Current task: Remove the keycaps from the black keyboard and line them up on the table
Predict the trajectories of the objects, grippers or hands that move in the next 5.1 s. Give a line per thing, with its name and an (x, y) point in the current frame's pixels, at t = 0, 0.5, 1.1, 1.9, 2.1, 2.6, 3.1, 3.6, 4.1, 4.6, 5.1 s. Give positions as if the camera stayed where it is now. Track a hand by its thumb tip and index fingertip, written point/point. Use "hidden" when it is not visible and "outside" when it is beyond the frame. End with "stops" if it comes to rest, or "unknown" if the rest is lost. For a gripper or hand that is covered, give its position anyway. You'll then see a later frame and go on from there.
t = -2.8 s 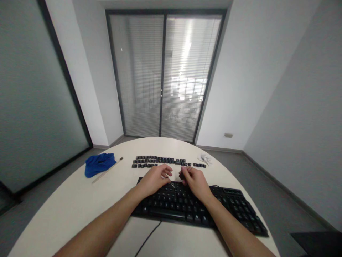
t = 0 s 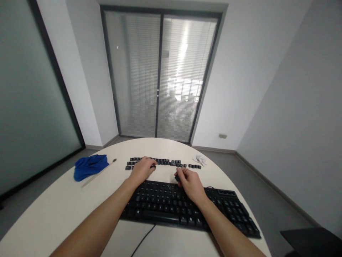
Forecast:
wire keycap puller: (177, 177) (179, 180) (179, 178) (171, 180) (170, 178) (164, 186) (166, 182) (167, 180) (166, 181) (168, 179) (169, 179)
black keyboard: (189, 207) (189, 207) (188, 207) (173, 206) stops
left hand: (154, 168)/(157, 165) (164, 173)/(166, 169) (174, 213)/(177, 187) (155, 204)/(162, 188) (155, 203)/(162, 187) (155, 201)/(162, 191) (158, 197)/(161, 194) (158, 197)/(159, 192) (158, 195)/(160, 187) (158, 193)/(160, 188) (158, 192)/(159, 187)
right hand: (177, 168)/(175, 176) (177, 171)/(176, 181) (174, 178)/(174, 186) (165, 180)/(166, 189) (164, 179)/(165, 187) (158, 187)/(157, 192) (164, 174)/(163, 183) (166, 173)/(163, 180) (165, 175)/(161, 182) (161, 180)/(162, 182) (161, 181)/(161, 182)

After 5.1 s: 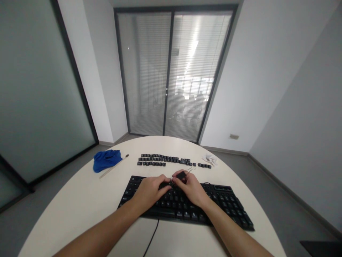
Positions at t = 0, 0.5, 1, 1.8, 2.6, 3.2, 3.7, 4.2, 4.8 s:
wire keycap puller: (181, 176) (182, 175) (181, 177) (181, 179) (174, 162) (173, 160) (171, 160) (172, 158) (179, 176)
black keycap: (169, 183) (171, 182) (167, 178) (169, 181) (169, 168) (167, 165) stops
left hand: (169, 187)/(170, 183) (169, 185)/(172, 182) (168, 181)/(167, 177) (170, 184)/(166, 179) (168, 193)/(166, 194) (167, 192)/(167, 194) (167, 192)/(166, 194) (168, 192)/(166, 194) (166, 192)/(167, 186)
right hand: (173, 177)/(173, 178) (174, 176)/(174, 178) (175, 175)/(171, 175) (171, 184)/(169, 180) (173, 170)/(170, 166) (171, 167)/(169, 163) (168, 167)/(168, 163) (167, 159)/(169, 160) (173, 175)/(172, 179)

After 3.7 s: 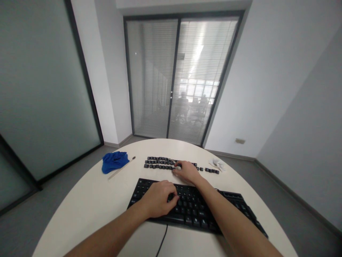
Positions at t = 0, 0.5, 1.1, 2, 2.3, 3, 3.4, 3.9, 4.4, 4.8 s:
wire keycap puller: (178, 164) (179, 163) (189, 181) (185, 182) (188, 179) (189, 178) (187, 182) (189, 182) (186, 186) (188, 180)
black keycap: hidden hidden hidden hidden hidden (177, 189) (176, 186) (176, 186) (176, 184) (180, 180)
left hand: (177, 197)/(175, 199) (177, 197)/(175, 199) (175, 197)/(176, 191) (177, 196)/(177, 194) (179, 195)/(177, 194) (178, 195)/(178, 187) (176, 192)/(177, 185) (176, 191)/(177, 186) (177, 188)/(176, 184) (177, 188)/(177, 183)
right hand: (175, 171)/(175, 167) (175, 163)/(176, 164) (183, 180)/(182, 184) (181, 181)/(181, 189) (183, 177)/(181, 183) (184, 177)/(180, 180) (182, 180)/(176, 181) (185, 181)/(180, 183) (180, 188)/(175, 185) (184, 182)/(181, 180)

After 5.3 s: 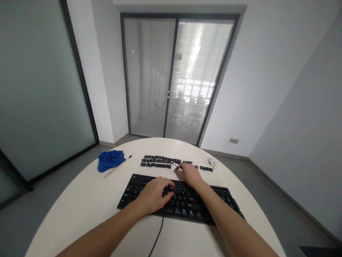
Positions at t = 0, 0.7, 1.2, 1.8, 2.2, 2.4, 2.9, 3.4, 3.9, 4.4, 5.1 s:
wire keycap puller: (180, 166) (177, 162) (189, 175) (190, 180) (189, 181) (189, 181) stops
left hand: (172, 194)/(175, 187) (171, 194)/(175, 186) (176, 199)/(179, 191) (175, 197)/(177, 193) (175, 197)/(177, 193) (174, 197)/(177, 194) (175, 197)/(177, 193) (175, 197)/(177, 193) (175, 197)/(177, 193) (175, 197)/(177, 193) (176, 194)/(182, 190)
right hand: (177, 170)/(178, 169) (175, 165)/(176, 163) (182, 171)/(181, 175) (185, 175)/(183, 185) (183, 179)/(183, 189) (182, 180)/(182, 190) (185, 174)/(183, 181) (185, 174)/(182, 182) (187, 170)/(184, 178) (187, 171)/(183, 179) (181, 181)/(180, 189)

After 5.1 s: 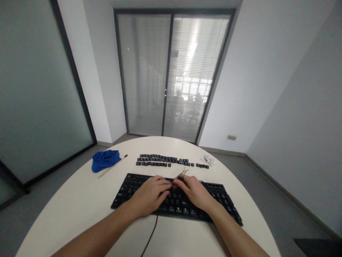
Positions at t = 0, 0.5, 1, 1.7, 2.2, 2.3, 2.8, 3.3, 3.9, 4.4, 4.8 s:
wire keycap puller: (180, 178) (183, 175) (180, 177) (179, 179) (185, 174) (183, 176) (177, 180) (185, 171) (179, 163) (177, 161) (188, 167)
black keycap: hidden hidden (167, 184) (168, 182) (166, 180) (166, 180) (168, 181) (179, 174) (174, 167) stops
left hand: (170, 193)/(176, 188) (170, 194)/(175, 187) (167, 191)/(170, 185) (167, 186)/(170, 181) (167, 183)/(168, 180) (167, 182)/(167, 180) (167, 182)/(169, 181) (167, 193)/(170, 188) (166, 193)/(169, 191) (167, 193)/(169, 191) (170, 198)/(174, 192)
right hand: (175, 180)/(174, 187) (177, 173)/(176, 180) (173, 176)/(170, 181) (173, 177)/(168, 179) (180, 171)/(176, 172) (177, 174)/(173, 174) (170, 184)/(168, 181) (181, 174)/(181, 173) (177, 168)/(176, 166) (173, 164)/(175, 162) (181, 163)/(180, 167)

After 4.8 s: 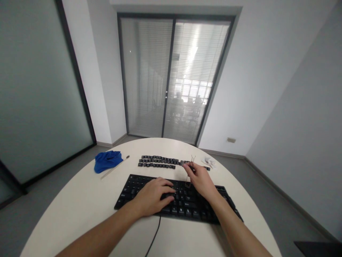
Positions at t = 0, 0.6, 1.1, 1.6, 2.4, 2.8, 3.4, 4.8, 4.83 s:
wire keycap puller: (191, 168) (186, 183) (188, 179) (189, 175) (184, 182) (186, 182) (179, 186) (183, 165) (183, 165)
black keycap: hidden hidden hidden hidden (171, 185) (172, 184) (170, 185) (179, 168) (179, 168)
left hand: (173, 199)/(178, 193) (174, 197)/(178, 194) (174, 198)/(181, 192) (174, 198)/(182, 193) (171, 189)/(172, 183) (171, 187)/(172, 183) (170, 185)/(168, 183) (170, 195)/(173, 196) (170, 195)/(173, 196)
right hand: (185, 165)/(183, 169) (179, 182)/(182, 191) (182, 181)/(182, 188) (182, 175)/(183, 183) (175, 181)/(169, 181) (180, 177)/(174, 181) (172, 189)/(169, 181) (181, 169)/(180, 166) (181, 169)/(180, 166)

